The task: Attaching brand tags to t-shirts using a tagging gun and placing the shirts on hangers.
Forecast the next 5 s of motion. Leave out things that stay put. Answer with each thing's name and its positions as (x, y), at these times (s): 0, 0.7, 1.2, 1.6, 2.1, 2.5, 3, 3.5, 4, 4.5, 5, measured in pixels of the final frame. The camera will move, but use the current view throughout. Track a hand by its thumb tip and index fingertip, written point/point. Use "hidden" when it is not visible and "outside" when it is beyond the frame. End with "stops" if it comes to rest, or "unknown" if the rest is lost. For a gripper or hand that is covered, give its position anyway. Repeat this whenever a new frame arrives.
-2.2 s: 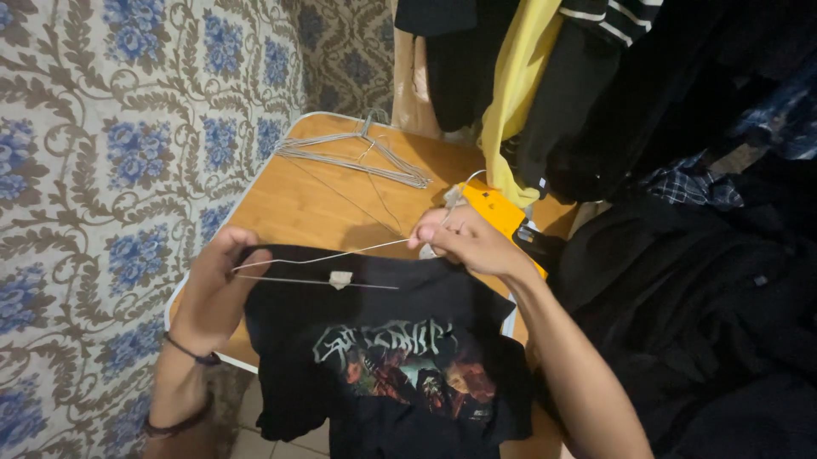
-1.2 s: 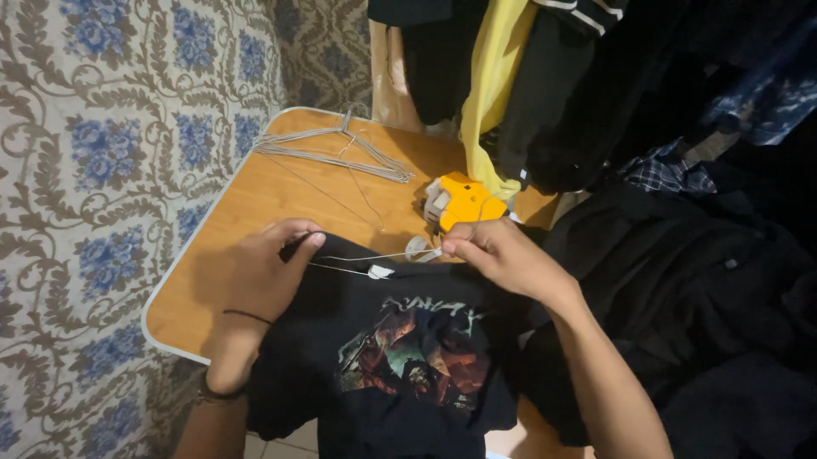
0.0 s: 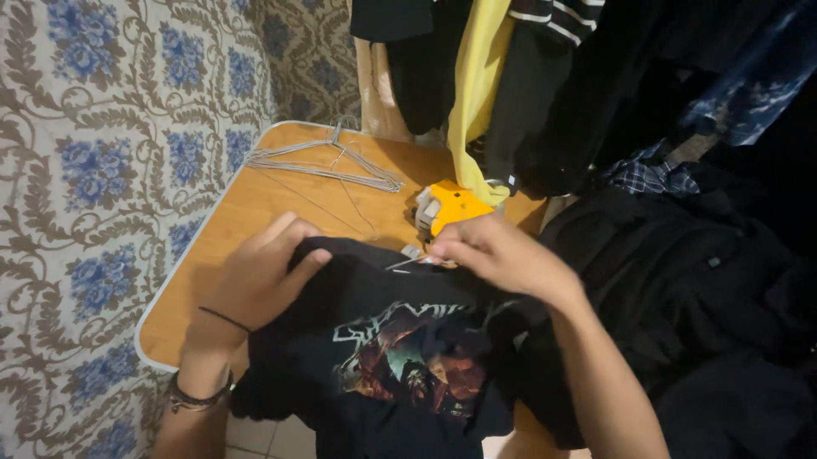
black Suffocation t-shirt with red graphic: (402, 351) (385, 357) (350, 321) (388, 404) (393, 359) (409, 367) (414, 385) (430, 387) (435, 379) (459, 384) (448, 357)
wire hanger: (424, 259) (299, 128) (197, 102) (266, 137) (366, 197) (371, 230) (363, 227) (412, 197) (438, 202) (507, 172) outside
left hand: (328, 257)/(317, 247) (192, 187)/(187, 184) (142, 175)/(136, 188) (194, 195)/(186, 192) (315, 227)/(310, 223) (325, 256)/(322, 249) (329, 252)/(327, 243) (328, 235)/(329, 228) (359, 238)/(362, 228) (343, 241)/(332, 228) (315, 153)/(306, 139)
right hand: (438, 247)/(436, 259) (499, 219)/(495, 191) (475, 366)/(454, 320) outside/(485, 431) (507, 401)/(541, 412) (538, 338)/(570, 312) (513, 268)/(513, 261) (538, 248)/(546, 238) (531, 236)/(545, 233) (604, 203)/(610, 208) (466, 202)/(501, 124)

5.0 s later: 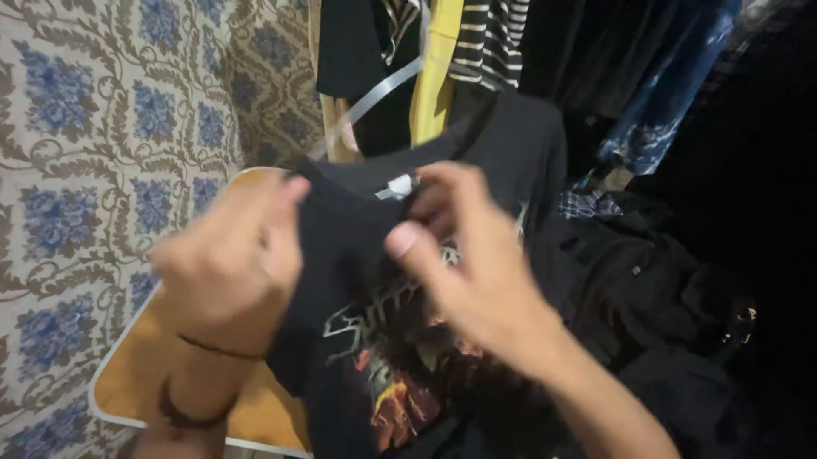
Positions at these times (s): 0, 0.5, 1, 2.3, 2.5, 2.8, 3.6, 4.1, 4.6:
black Suffocation t-shirt with red graphic: (402, 351) (448, 363) (392, 372) (353, 420) (357, 420) (357, 417) (309, 419) (291, 410) (295, 426)
wire hanger: (421, 64) (463, 152) (483, 147) (364, 280) (355, 280) (353, 282) (292, 291) (283, 264) (293, 293)
left hand: (291, 193)/(284, 183) (405, 312)/(397, 274) (342, 390)/(343, 312) (132, 443)/(116, 412) (233, 368)/(216, 344) (302, 337)/(287, 317) (199, 330)/(189, 325) (199, 294)/(195, 299) (221, 316)/(215, 318)
right hand: (408, 225)/(431, 168) (394, 252)/(392, 200) (378, 265)/(375, 199) (286, 326)/(323, 331) (290, 333)/(323, 328) (379, 302)/(386, 286) (387, 345)/(401, 344) (414, 397)/(421, 396) (447, 432)/(467, 421)

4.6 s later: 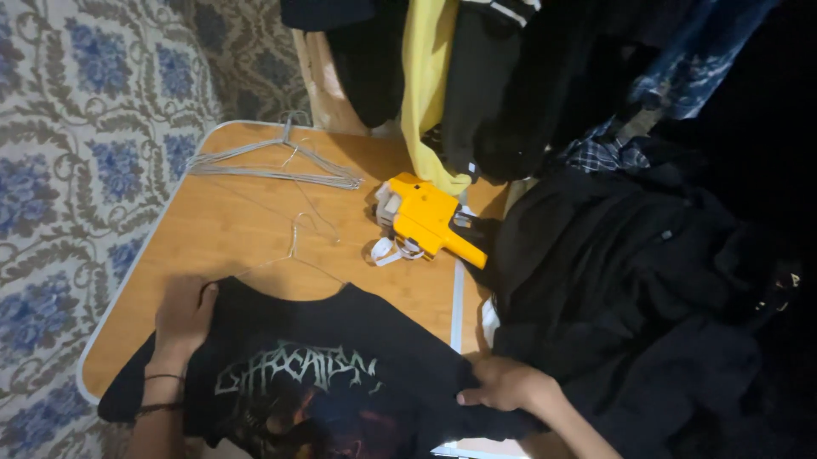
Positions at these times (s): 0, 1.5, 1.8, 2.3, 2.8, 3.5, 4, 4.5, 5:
black Suffocation t-shirt with red graphic: (300, 402) (213, 355) stops
wire hanger: (292, 256) (316, 251) stops
black t-shirt with yellow logo: hidden (745, 313) (754, 315) (713, 331) (721, 309) (699, 264) (632, 260) (568, 205) (400, 306)
left hand: (213, 287)/(208, 288) (537, 368)/(534, 313) (566, 350)/(567, 302) (754, 297)/(769, 254) (754, 235)/(736, 214) (663, 166)/(647, 157) (465, 90)/(439, 51) outside (266, 85)/(313, 94)
right hand: (461, 399)/(482, 384) (636, 312)/(691, 303) (758, 270)/outside (760, 265)/(778, 264) (743, 265)/(761, 263) (700, 290)/(813, 251) (757, 274)/(777, 236) outside/(801, 176) unknown

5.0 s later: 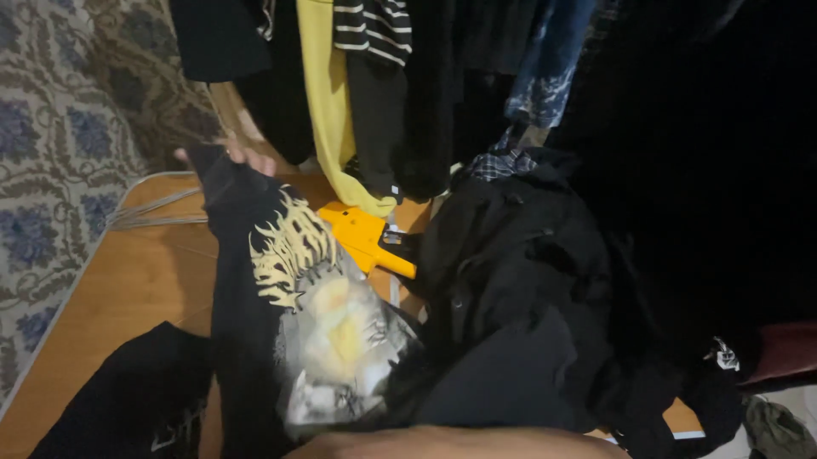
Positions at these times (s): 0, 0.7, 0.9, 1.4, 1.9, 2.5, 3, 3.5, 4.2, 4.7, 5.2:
black t-shirt with yellow logo: (332, 338) (342, 335) (370, 304) (359, 303) (286, 332) (291, 336) (228, 399) outside (283, 446) (281, 450) (286, 444)
left hand: (174, 148)/(220, 152) (277, 159)/(288, 167) (244, 198)/(314, 208) (235, 230)/(222, 207) (47, 190)/(69, 173) unknown

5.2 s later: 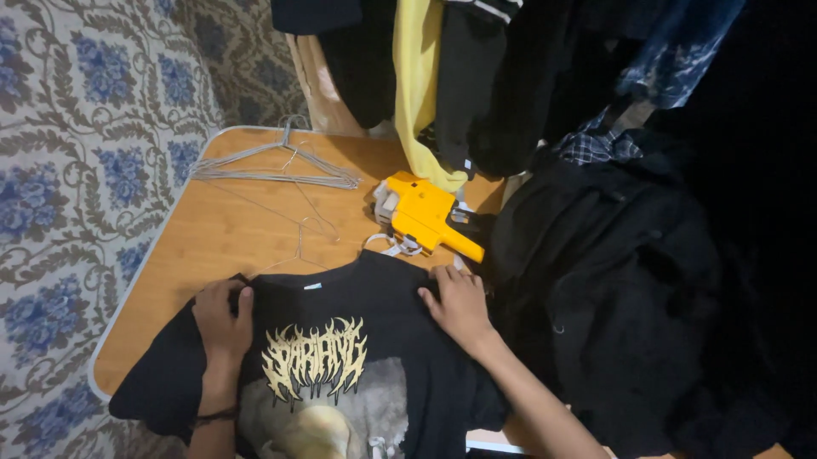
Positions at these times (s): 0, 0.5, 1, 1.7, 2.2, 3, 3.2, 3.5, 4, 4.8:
black t-shirt with yellow logo: (322, 402) (319, 402) (330, 393) (336, 385) (340, 390) stops
yellow tagging gun: (420, 213) (420, 213) (420, 213) (413, 205) (394, 208) (386, 246) (395, 251) (398, 253) (394, 252) (392, 245)
left hand: (248, 290)/(239, 284) (249, 290)/(241, 283) (293, 271)/(283, 258) (317, 270)/(312, 267) (294, 240)/(309, 215) (337, 240)/(351, 232) (348, 245)/(355, 233) (347, 245)/(355, 215) (338, 239)/(351, 224) (336, 235)/(343, 216)
right hand: (422, 292)/(433, 277) (414, 292)/(423, 283) (414, 290)/(424, 278) (438, 241)/(450, 212) (424, 245)/(433, 218) (412, 276)/(413, 251) (417, 277)/(418, 260) (419, 273)/(425, 256) (412, 267)/(419, 247) (415, 258)/(423, 242)

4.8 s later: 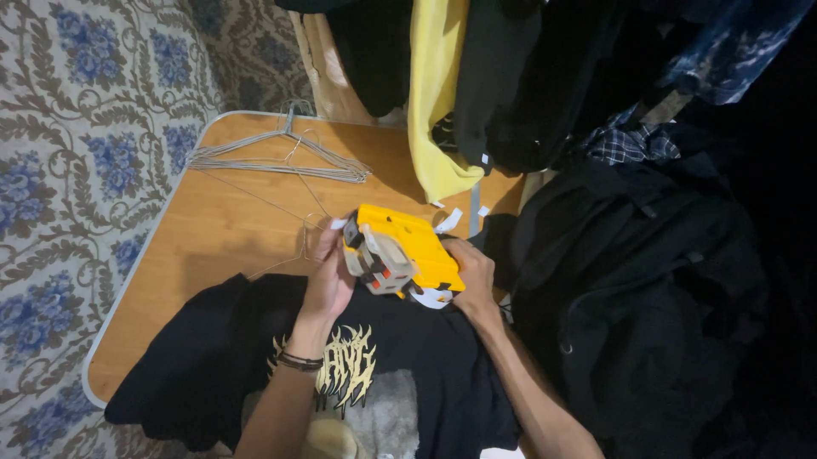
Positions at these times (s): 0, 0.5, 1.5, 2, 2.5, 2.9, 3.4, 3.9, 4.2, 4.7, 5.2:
yellow tagging gun: (403, 252) (435, 211) (443, 189) stops
small white label: (338, 224) (328, 210) (318, 209) (320, 208) (364, 221) (389, 238) (369, 271) (341, 272) (341, 280) (338, 284) (356, 275)
left hand: (343, 237)/(350, 216) (335, 235)/(329, 204) (324, 234)/(318, 205) (323, 235)/(321, 206) (370, 263)/(365, 221) (363, 259)/(370, 225) (326, 294)/(322, 269) (322, 297)/(316, 265) (323, 294)/(311, 275) (321, 306)/(317, 284) (340, 281)/(334, 273)
right hand: (428, 266)/(438, 249) (465, 247)/(474, 229) (465, 235)/(489, 212) (446, 232)/(463, 202) (384, 230)/(379, 219) (395, 241)/(393, 241) (367, 283)/(366, 263) (356, 307)/(347, 273) (365, 304)/(346, 282) (362, 308)/(347, 286) (362, 285)/(364, 276)

